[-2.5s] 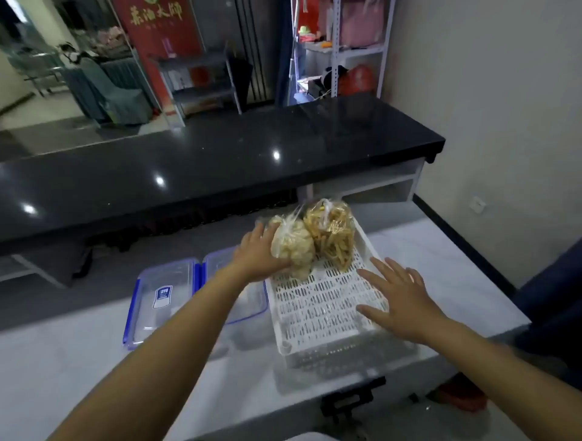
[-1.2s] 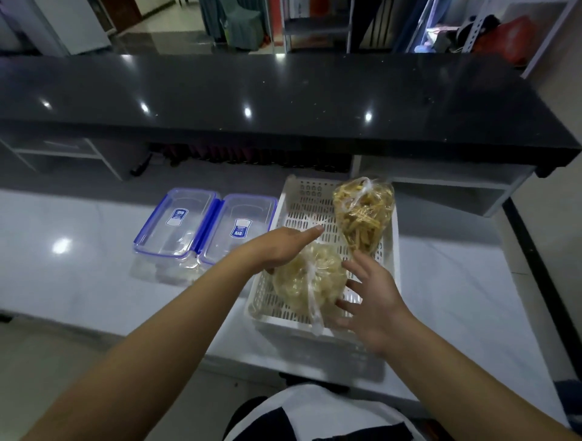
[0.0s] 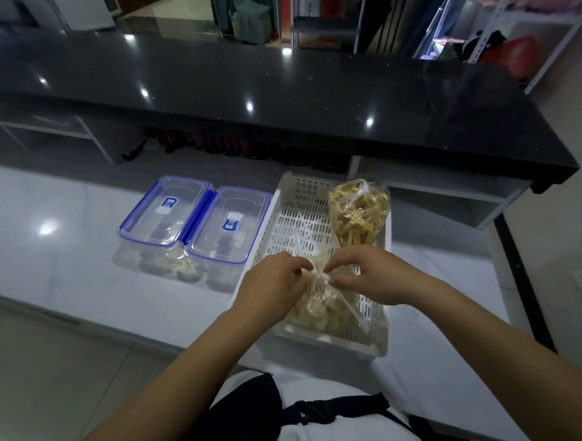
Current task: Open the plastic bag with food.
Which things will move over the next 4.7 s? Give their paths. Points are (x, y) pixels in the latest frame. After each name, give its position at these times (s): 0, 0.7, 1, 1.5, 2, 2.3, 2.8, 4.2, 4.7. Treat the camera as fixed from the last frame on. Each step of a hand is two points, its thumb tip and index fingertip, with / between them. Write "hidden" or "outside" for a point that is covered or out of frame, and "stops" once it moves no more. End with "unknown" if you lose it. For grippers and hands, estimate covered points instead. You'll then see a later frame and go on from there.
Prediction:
clear plastic bag of pale food cubes: (320, 302) (316, 296) (320, 303) (318, 292) (320, 291) (312, 279) (293, 261) (319, 281) (319, 281)
clear plastic bag of yellow food sticks: (358, 212) (358, 212) (358, 212) (358, 212) (358, 212) (358, 212) (358, 212) (351, 213) (343, 223)
left hand: (308, 275)/(313, 263) (275, 272)/(283, 260) (318, 269)/(320, 260) (272, 262)/(280, 257) (309, 247)/(303, 204) (287, 180)/(298, 161) (202, 180)/(258, 171) (329, 209)/(350, 183) (313, 240)/(330, 215)
right hand: (327, 278)/(321, 272) (350, 266)/(341, 262) (317, 268)/(319, 262) (366, 256)/(364, 265) (399, 233)/(391, 226) (401, 197)/(383, 196) (480, 165)/(399, 168) (344, 219)/(367, 183) (356, 233)/(340, 200)

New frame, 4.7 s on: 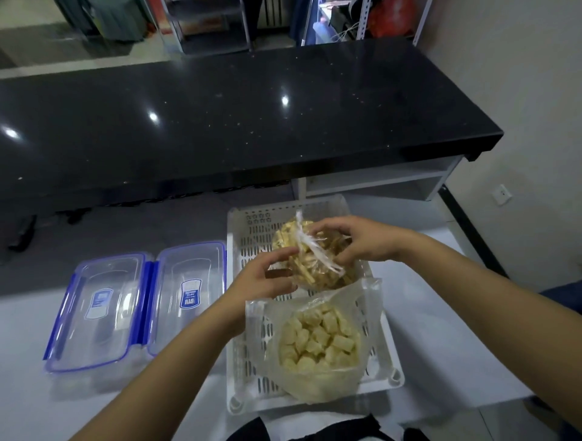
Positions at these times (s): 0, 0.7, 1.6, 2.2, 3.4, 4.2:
clear plastic bag of yellow food sticks: (314, 254) (315, 259) (309, 260) (306, 252) (306, 247) (306, 243)
left hand: (292, 289)/(299, 253) (304, 247)/(307, 233) (267, 246)/(264, 246) (277, 218)/(283, 216) (201, 145)/(238, 142) (252, 208)/(253, 174)
right hand: (333, 263)/(305, 236) (303, 245)/(306, 236) (330, 239)/(329, 234) (313, 212)/(317, 211) (403, 120)/(350, 152) (375, 170)/(363, 150)

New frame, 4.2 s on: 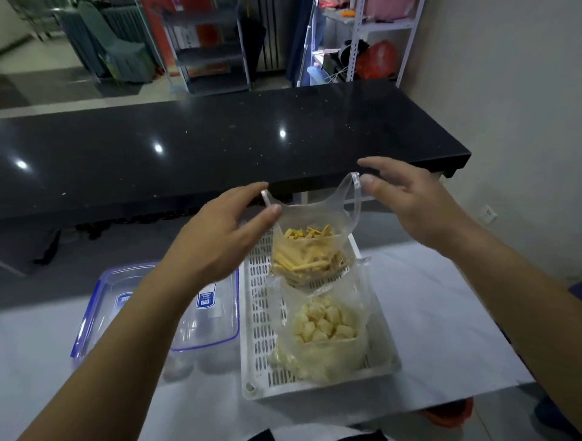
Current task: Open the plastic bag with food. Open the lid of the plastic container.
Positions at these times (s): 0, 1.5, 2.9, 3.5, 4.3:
clear plastic container with blue latches: (114, 312) (114, 312) (6, 369) (15, 371) (18, 369)
clear container lid with blue rim: (117, 301) (117, 301) (13, 357) (26, 360) (32, 357)
left hand: (273, 202)/(270, 182) outside outside outside outside/(18, 339)
right hand: (364, 174)/(355, 162) outside/(116, 392) outside (47, 360)/(64, 335) (55, 361)/(62, 336)

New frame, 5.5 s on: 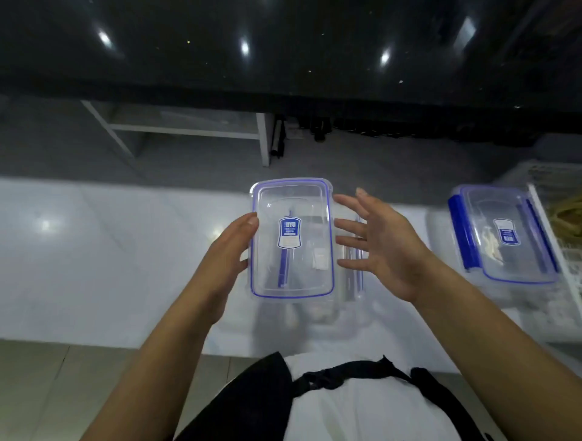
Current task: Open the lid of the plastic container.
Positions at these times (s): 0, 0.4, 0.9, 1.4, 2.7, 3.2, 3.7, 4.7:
clear container lid with blue rim: (291, 238) (179, 248) (164, 263) stops
clear plastic container with blue latches: (500, 244) (500, 244) (500, 244) (500, 244) (482, 260) (450, 283) (450, 286) (434, 287)
clear container lid with blue rim: (506, 233) (506, 233) (506, 233) (506, 233) (491, 250) (460, 276) (459, 279) (441, 280)
left hand: (257, 215)/(267, 212) (139, 229)/(149, 231) (135, 244)/(133, 237) (323, 295)/(322, 246) (433, 289)/(430, 233) (432, 280)/(420, 236) (417, 275)/(420, 245) (471, 322)/(452, 252)
right hand: (357, 194)/(335, 199) (200, 194)/(207, 209) (180, 219)/(182, 224) (387, 305)/(403, 267) (460, 274)/(468, 238) (447, 319)/(456, 271) (455, 326)/(457, 279) (486, 309)/(491, 261)

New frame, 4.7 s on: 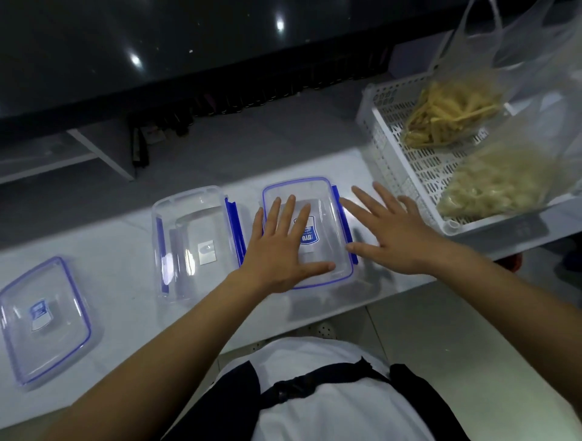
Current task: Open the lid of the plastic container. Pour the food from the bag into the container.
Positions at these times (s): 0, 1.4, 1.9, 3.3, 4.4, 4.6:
clear container lid with blue rim: (306, 231) (304, 230) (304, 231) (42, 316) (61, 308) (61, 308)
left hand: (333, 261)/(308, 201) (260, 218)/(271, 219) (265, 221)/(267, 222) (13, 351)/outside (210, 311)/(206, 251) (287, 311)/(284, 248)
right hand: (346, 243)/(343, 196) (356, 183)/(339, 185) (338, 189)/(330, 192) (44, 337)/(41, 298) (287, 301)/(317, 260) (384, 301)/(414, 267)

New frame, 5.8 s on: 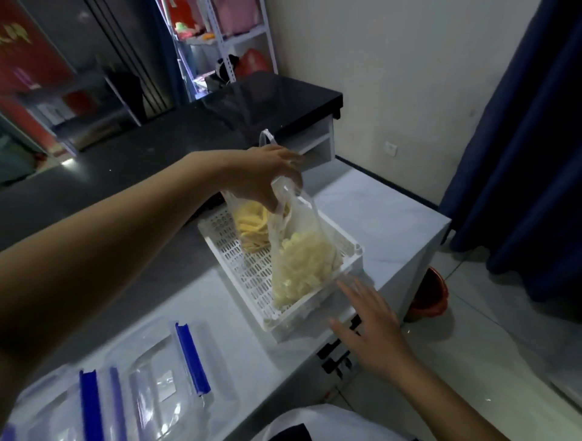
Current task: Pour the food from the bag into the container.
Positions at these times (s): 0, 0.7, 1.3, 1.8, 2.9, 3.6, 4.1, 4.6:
clear plastic bag of pale food cubes: (302, 256) (296, 246) (256, 275) (191, 330) (185, 358) (193, 355) (190, 359) (190, 364)
left hand: (276, 211)/(304, 185) (275, 165)/(279, 158) (142, 142)/(145, 122) (12, 269)/(31, 254) (56, 383)/(50, 378) (75, 398)/(73, 392) (77, 401)/(73, 398) (93, 408)/(89, 408)
right hand: (328, 316)/(337, 275) (341, 278)/(358, 249) (296, 266)/(265, 268) (217, 332)/(217, 311) (209, 349)/(219, 317) (211, 332)/(219, 307) (207, 337)/(218, 311) (202, 338)/(216, 315)

